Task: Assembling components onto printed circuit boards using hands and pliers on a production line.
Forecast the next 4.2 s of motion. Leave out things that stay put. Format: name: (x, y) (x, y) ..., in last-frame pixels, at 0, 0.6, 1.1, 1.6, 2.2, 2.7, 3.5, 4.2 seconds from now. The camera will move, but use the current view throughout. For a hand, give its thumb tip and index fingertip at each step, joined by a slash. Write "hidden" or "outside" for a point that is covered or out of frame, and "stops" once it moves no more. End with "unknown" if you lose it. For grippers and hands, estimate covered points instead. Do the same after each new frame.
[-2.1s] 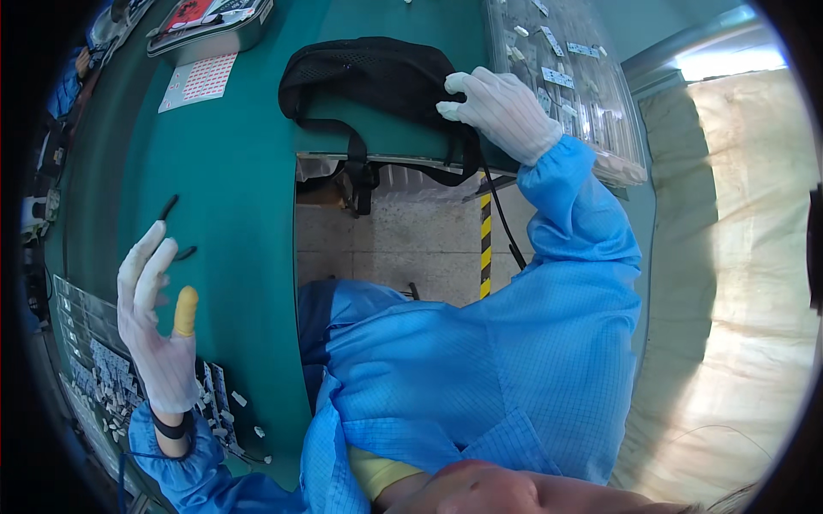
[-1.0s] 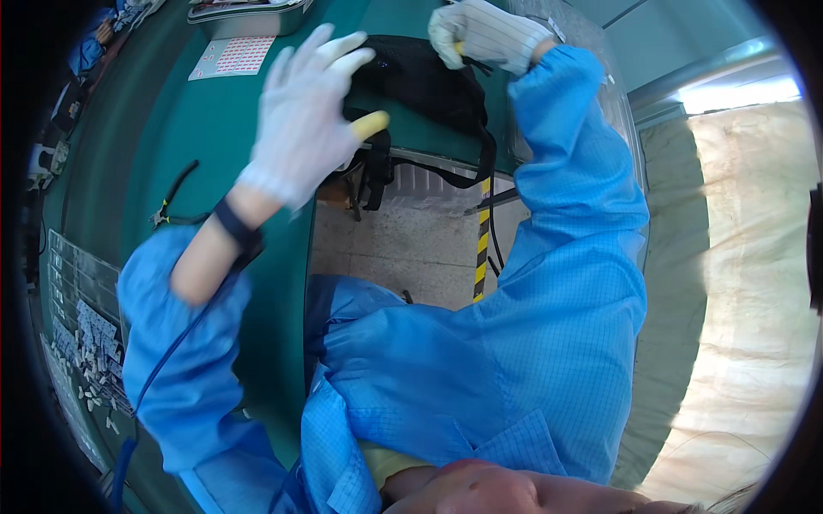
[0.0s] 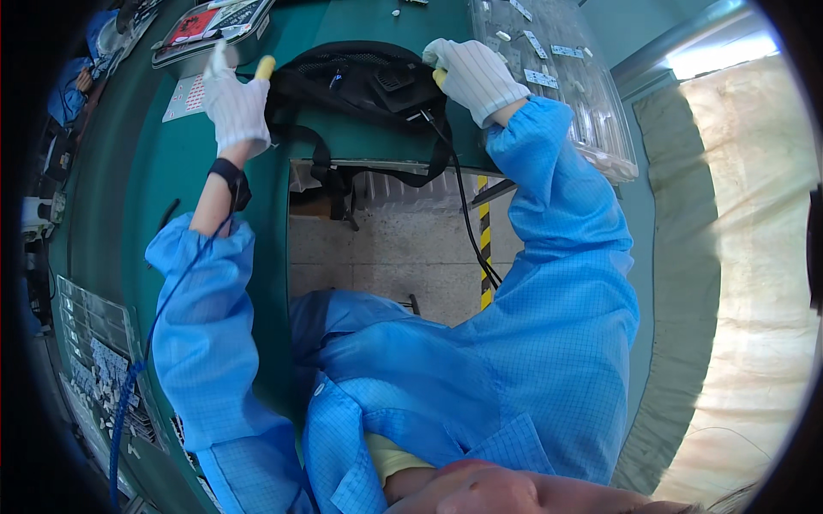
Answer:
black waist bag: (354, 81) (356, 86) (355, 86) (358, 85) (350, 88) (353, 91) (353, 93) (369, 92)
small black electronic box with cable: (405, 93) (405, 93) (401, 112) (409, 102) (388, 113) (425, 99) (438, 102) (449, 119)
left hand: (260, 69)/(242, 50) (334, 143)/(348, 140) (327, 136)/(342, 131) (330, 113)/(331, 108) (327, 154)/(351, 138) (323, 137)/(334, 129) (317, 142)/(336, 130) (328, 80)/(321, 69)
right hand: (434, 70)/(431, 57) (442, 94)/(445, 69) (431, 92)/(430, 55) (446, 84)/(442, 55) (385, 143)/(393, 61) (448, 117)/(425, 54) (453, 120)/(434, 60) (460, 134)/(441, 74)

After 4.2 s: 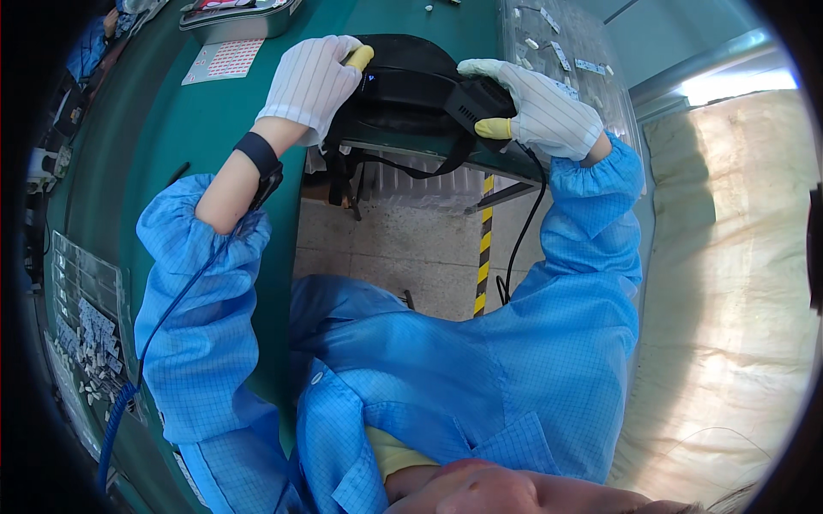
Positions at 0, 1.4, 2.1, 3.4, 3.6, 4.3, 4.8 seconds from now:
black waist bag: (392, 81) (375, 88) (380, 95) (380, 89) (367, 91) (348, 88) (383, 84)
small black electronic box with cable: (480, 109) (472, 130) (481, 125) (533, 90) (442, 93) (388, 84) (393, 94)
left hand: (355, 63)/(349, 52) (393, 81)/(386, 36) (363, 80)/(417, 68) (368, 107)/(374, 65) (385, 92)/(385, 67) (307, 125)/(308, 131) (348, 68)/(348, 85)
right hand: (480, 129)/(467, 70) (478, 160)/(457, 88) (482, 150)/(466, 78) (536, 108)/(542, 25) (464, 112)/(437, 28) (417, 106)/(372, 59) (429, 112)/(407, 53)

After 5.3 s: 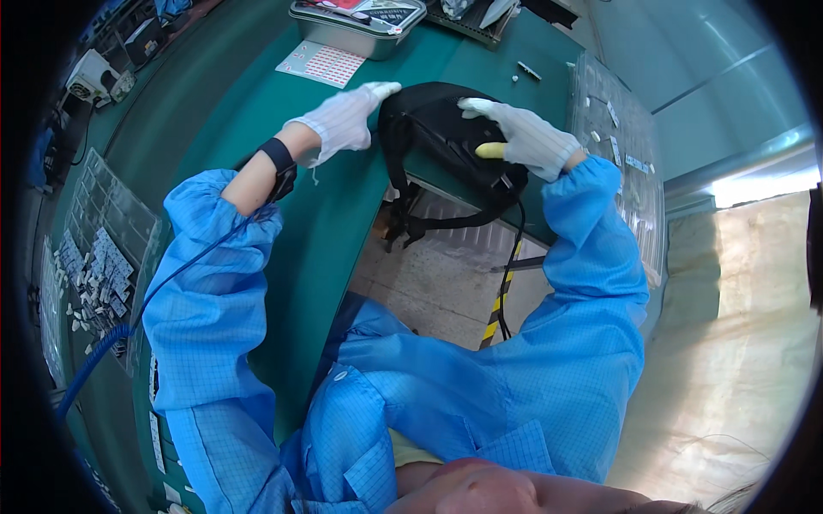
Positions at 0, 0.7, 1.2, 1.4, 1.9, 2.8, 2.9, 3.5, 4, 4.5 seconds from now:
black waist bag: (447, 132) (450, 142) (467, 138) (479, 134) (479, 139) (483, 144) (486, 147) (482, 143) (484, 148) (500, 145)
small black electronic box with cable: (502, 177) (502, 177) (502, 177) (502, 177) (502, 177) (511, 152) (516, 153) hidden hidden hidden
left hand: (356, 129)/(396, 81) (402, 94)/(395, 60) (421, 77)/(435, 75) (440, 64)/(446, 69) (454, 86)/(468, 89) (458, 99)/(472, 92) (479, 105)/(488, 99) (461, 87)/(472, 96) (459, 87)/(475, 94) (493, 79)/(505, 86)
right hand: (485, 152)/(465, 102) (406, 99)/(403, 87) (513, 145)/(506, 137) (525, 143)/(520, 134) (517, 96)/(514, 84) (522, 140)/(516, 105) (529, 148)/(522, 122) (529, 184)/(540, 164) (544, 177)/(544, 169) (566, 201)/(569, 192)

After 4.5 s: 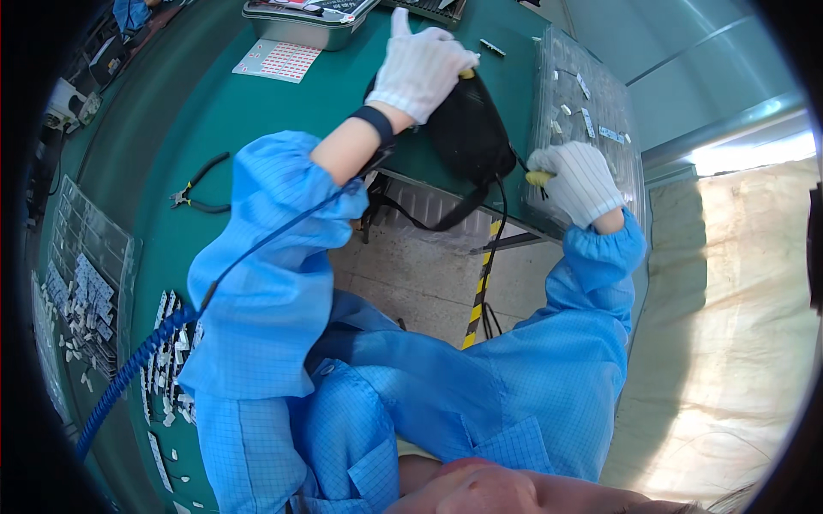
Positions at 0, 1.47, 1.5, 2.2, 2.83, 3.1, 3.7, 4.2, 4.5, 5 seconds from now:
black waist bag: (463, 126) (478, 149) (478, 146) (367, 153) stops
white LED circuit board with wires: hidden hidden hidden hidden (132, 361) (108, 353) (133, 360) stops
left hand: (449, 59)/(462, 65) (421, 205)/(417, 186) (418, 206)/(414, 189) (103, 366)/(96, 345) (141, 392)/(130, 373) (119, 388)/(113, 377) (134, 400)/(109, 373) (155, 392)/(130, 375) (153, 400)/(132, 378) (148, 400)/(126, 378)
right hand: (535, 177)/(538, 168) (471, 117)/(445, 95) (470, 125)/(443, 98) (177, 279)/(149, 286) (173, 313)/(158, 314) (159, 321)/(143, 317) (129, 318)/(123, 315) (122, 321)/(118, 307) (121, 321)/(121, 296) (128, 316)/(121, 303)

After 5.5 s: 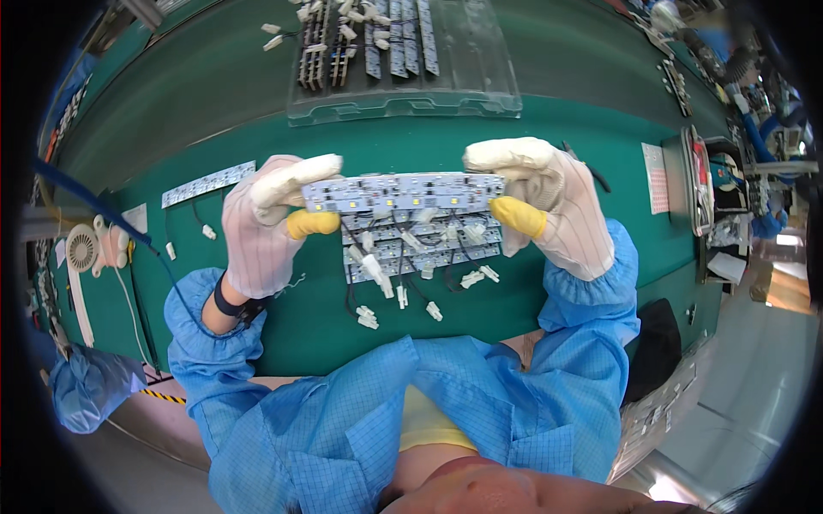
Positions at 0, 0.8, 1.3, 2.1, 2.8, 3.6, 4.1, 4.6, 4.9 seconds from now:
white LED circuit board with wires: (404, 193) (426, 186) (424, 185) (465, 158) (462, 164) (468, 163) (459, 165) (416, 182) (419, 187)
left hand: (341, 229)/(332, 160) (373, 242)/(366, 170) (372, 245)/(365, 172) (87, 250)/(61, 250) (111, 252)/(107, 251) (108, 257)/(103, 251) (179, 229)/(182, 202) (368, 233)/(351, 164) (367, 236)/(356, 172)
right hand: (493, 205)/(478, 152) (505, 185)/(491, 138) (509, 177)/(489, 136) (560, 152)/(511, 116) (545, 147)/(503, 119) (552, 147)/(504, 116) (551, 147)/(503, 111) (511, 166)/(491, 130) (504, 170)/(484, 133)

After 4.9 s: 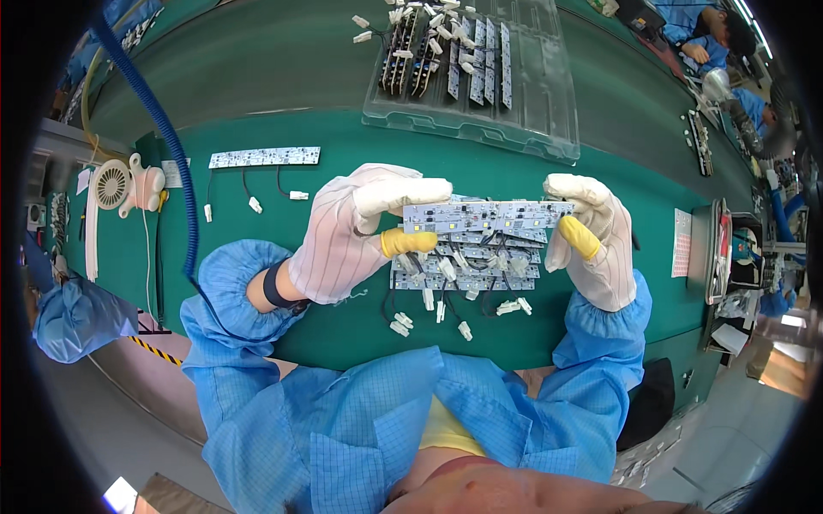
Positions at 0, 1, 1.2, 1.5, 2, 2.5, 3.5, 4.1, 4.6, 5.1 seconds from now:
white LED circuit board with wires: (489, 216) (506, 229) (501, 228) (503, 227) (504, 228) (504, 225) hidden (506, 225) stops
small pink and white fan: (125, 186) (131, 177) (126, 183) (128, 181) (128, 181) (127, 179) (131, 176) (137, 170) (129, 177) (134, 171)
left hand: (431, 250)/(433, 188) (139, 192)/(143, 181) (137, 195)/(142, 184) (127, 195)/(133, 181) (131, 199)/(137, 187) (128, 190)/(137, 176) (136, 180)/(143, 168) (148, 182)/(150, 172) (131, 190)/(138, 179) (138, 191)/(141, 183)
right hand: (568, 218)/(551, 179) (595, 220)/(567, 181) stops

